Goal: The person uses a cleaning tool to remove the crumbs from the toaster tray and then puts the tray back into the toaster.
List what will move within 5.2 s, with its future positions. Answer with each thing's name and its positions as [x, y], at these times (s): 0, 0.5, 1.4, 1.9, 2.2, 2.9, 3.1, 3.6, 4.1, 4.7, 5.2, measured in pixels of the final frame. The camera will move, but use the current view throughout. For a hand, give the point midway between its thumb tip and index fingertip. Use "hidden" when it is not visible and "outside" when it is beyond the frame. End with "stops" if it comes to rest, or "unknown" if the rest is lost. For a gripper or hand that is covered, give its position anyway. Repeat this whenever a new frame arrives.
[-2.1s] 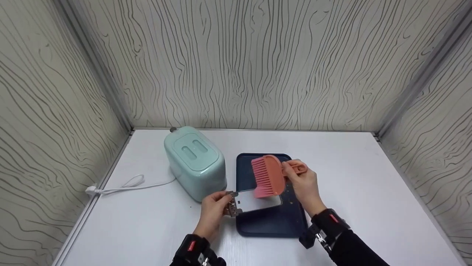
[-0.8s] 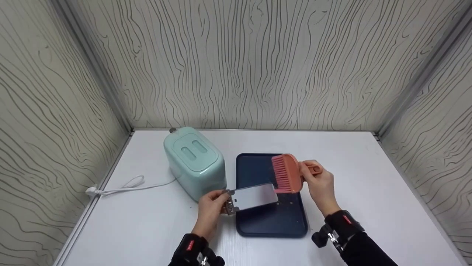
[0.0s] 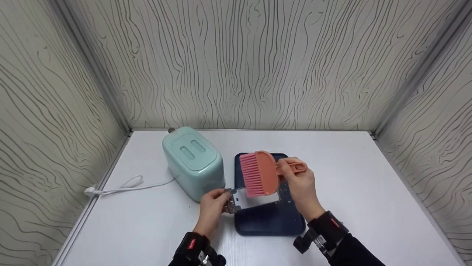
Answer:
orange hand brush with pink bristles: [264, 173] [251, 182] [273, 179] [287, 177] [289, 177] [283, 176] [274, 181] [252, 192] [263, 191] [287, 187] [291, 186]
metal toaster crumb tray: [251, 199] [234, 207] [249, 198] [249, 197] [249, 197] [248, 196] [246, 197] [228, 203] [237, 198] [247, 195] [247, 195]
right hand: [285, 168] [270, 174] [289, 172] [302, 172] [303, 172] [303, 170] [294, 172] [272, 182] [280, 182] [302, 180] [306, 180]

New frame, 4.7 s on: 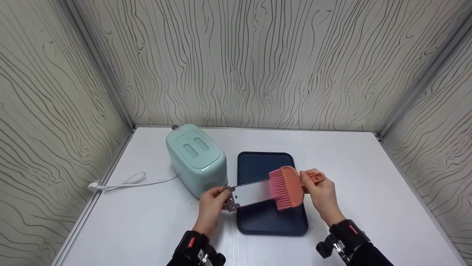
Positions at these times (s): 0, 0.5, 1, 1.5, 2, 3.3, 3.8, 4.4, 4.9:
orange hand brush with pink bristles: [290, 187] [295, 187] [297, 183] [288, 175] [286, 180] [291, 192] [296, 190] [317, 179] [330, 183]
metal toaster crumb tray: [250, 194] [250, 194] [249, 193] [249, 194] [250, 195] [248, 189] [247, 188] stops
right hand: [306, 180] [310, 180] [316, 177] [309, 173] [306, 177] [311, 186] [318, 186] [340, 178] [351, 184]

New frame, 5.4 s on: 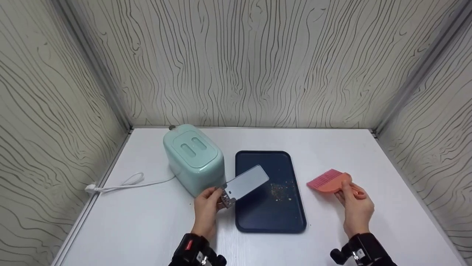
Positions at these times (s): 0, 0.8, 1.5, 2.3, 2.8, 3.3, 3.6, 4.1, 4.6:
metal toaster crumb tray: [244, 184] [244, 184] [244, 183] [250, 181] [262, 178] [267, 175] [266, 174] [263, 175] [259, 179]
left hand: [228, 195] [228, 195] [229, 195] [236, 194] [252, 195] [257, 197] [259, 199] [265, 208] [270, 214]
right hand: [350, 188] [347, 202] [341, 213] [320, 196] [272, 205] [266, 207] [268, 205] [276, 203] [279, 202]

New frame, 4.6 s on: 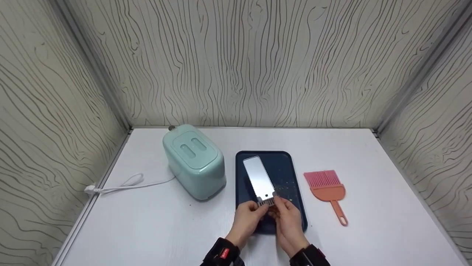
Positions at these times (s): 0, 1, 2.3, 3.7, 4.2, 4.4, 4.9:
metal toaster crumb tray: [260, 180] [264, 180] [250, 191] [220, 213] stops
left hand: [270, 215] [208, 159] [181, 154] stops
right hand: [280, 203] [285, 202] [272, 212] [240, 230] stops

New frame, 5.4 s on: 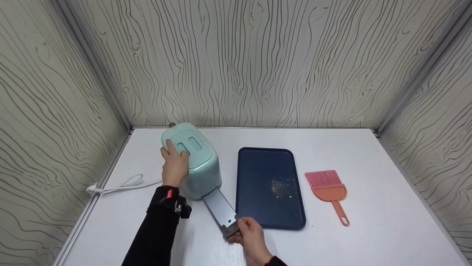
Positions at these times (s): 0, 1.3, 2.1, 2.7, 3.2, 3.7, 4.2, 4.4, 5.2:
metal toaster crumb tray: [221, 211] [218, 211] [213, 210] [213, 208] [213, 204] [211, 202] [210, 200] stops
dark blue plastic tray: [269, 187] [267, 188] [264, 187] [264, 186] [265, 181] [265, 180] stops
right hand: [243, 227] [240, 228] [230, 225] [230, 221] [229, 214] [225, 210] [221, 206] [219, 204] [219, 200]

